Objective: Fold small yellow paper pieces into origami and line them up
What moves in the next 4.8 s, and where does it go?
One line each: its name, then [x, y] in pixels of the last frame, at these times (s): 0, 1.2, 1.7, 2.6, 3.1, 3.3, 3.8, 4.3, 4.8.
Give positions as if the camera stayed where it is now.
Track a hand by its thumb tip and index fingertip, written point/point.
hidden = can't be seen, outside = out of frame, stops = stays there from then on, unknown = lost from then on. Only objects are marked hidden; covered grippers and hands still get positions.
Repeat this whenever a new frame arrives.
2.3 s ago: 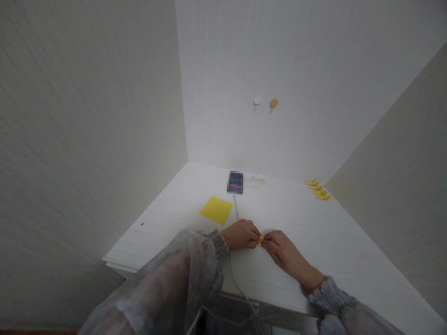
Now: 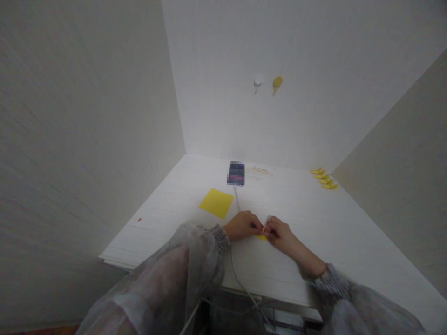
right hand: [265, 231]/[268, 237] [266, 230]/[266, 232] [267, 230]/[264, 232] [277, 234]/[274, 233] [267, 244]/[265, 231] [271, 244]/[268, 233] [268, 237]/[268, 230] [270, 240]/[265, 234] [276, 244]/[269, 239]

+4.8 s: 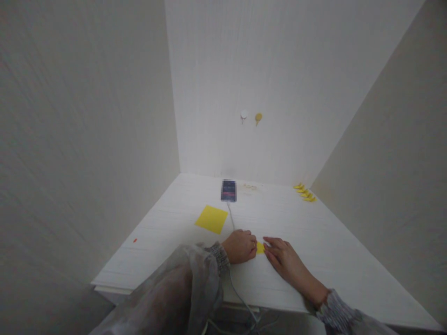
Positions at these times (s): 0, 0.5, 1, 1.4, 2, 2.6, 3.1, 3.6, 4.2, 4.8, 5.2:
small folded yellow paper: [260, 248] [262, 248] [258, 245] [256, 241] [254, 236] [254, 235] [252, 233] [249, 236] [251, 246] stops
left hand: [256, 248]/[253, 248] [257, 250]/[255, 250] [255, 247]/[257, 244] [254, 246]/[256, 233] [255, 238]/[255, 233] [255, 236]/[253, 230] [254, 234]/[250, 228] [256, 242]/[254, 238] [251, 243]/[252, 241] [252, 245]/[253, 244] [253, 247]/[254, 246]
right hand: [267, 251]/[262, 248] [265, 249]/[264, 244] [263, 249]/[263, 243] [260, 247]/[260, 242] [256, 238]/[259, 242] [256, 232]/[256, 237] [255, 233]/[253, 236] [259, 241]/[253, 240] [257, 248]/[252, 249] [257, 252]/[255, 254] [257, 248]/[253, 250]

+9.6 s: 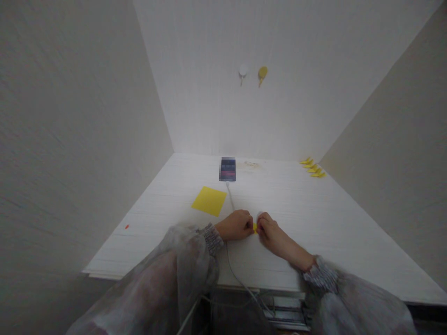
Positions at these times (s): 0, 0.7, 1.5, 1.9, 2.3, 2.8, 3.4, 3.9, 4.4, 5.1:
small folded yellow paper: [255, 227] [256, 229] [257, 231] [256, 230] [255, 231] [253, 232] [254, 232] [254, 237] [256, 229] [256, 234]
right hand: [261, 229]/[258, 232] [262, 231]/[260, 230] [269, 233]/[266, 233] [257, 231]/[258, 229] [257, 231]/[258, 231] [261, 233]/[261, 233] [263, 236]/[260, 232] [264, 243]/[259, 245] [261, 241]/[258, 244] [265, 239]/[257, 232]

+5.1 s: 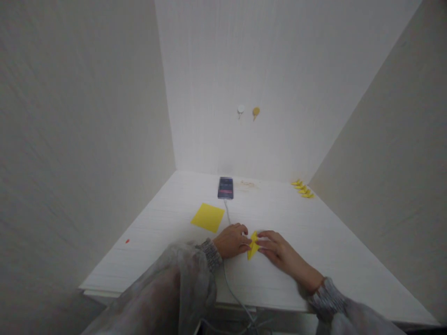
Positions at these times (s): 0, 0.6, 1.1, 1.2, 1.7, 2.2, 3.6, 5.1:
left hand: [251, 249]/[252, 246] [246, 242]/[255, 244] [249, 244]/[254, 244] [251, 245]/[254, 244] [252, 245]/[253, 246] [253, 246]/[253, 247] [247, 239]/[248, 242] [246, 242]/[247, 241]
right hand: [262, 250]/[255, 244] [257, 250]/[254, 246] [257, 248]/[254, 247] [257, 248]/[253, 248] [258, 244]/[254, 246] [257, 241]/[257, 246] [258, 240]/[257, 243] [262, 244]/[257, 241]

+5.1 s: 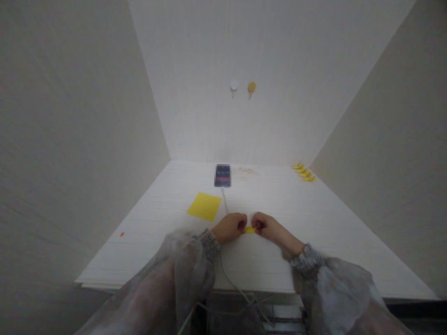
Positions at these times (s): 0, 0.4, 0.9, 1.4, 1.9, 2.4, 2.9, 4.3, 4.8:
small folded yellow paper: [250, 230] [248, 231] [248, 230] [248, 230] [248, 230] [253, 229] [250, 230] [243, 204] [246, 201]
left hand: [243, 230]/[244, 229] [239, 231]/[241, 230] [243, 230]/[244, 230] [239, 231]/[242, 230] [241, 232]/[243, 227] [247, 231]/[247, 222] [247, 231]/[248, 224] [242, 206]/[240, 206] [245, 208]/[241, 206]
right hand: [260, 231]/[255, 228] [255, 231]/[253, 228] [253, 231]/[254, 226] [257, 232]/[253, 226] [251, 228]/[251, 227] [249, 225]/[249, 227] [252, 228]/[250, 225] [246, 208]/[244, 207] [246, 208]/[245, 208]

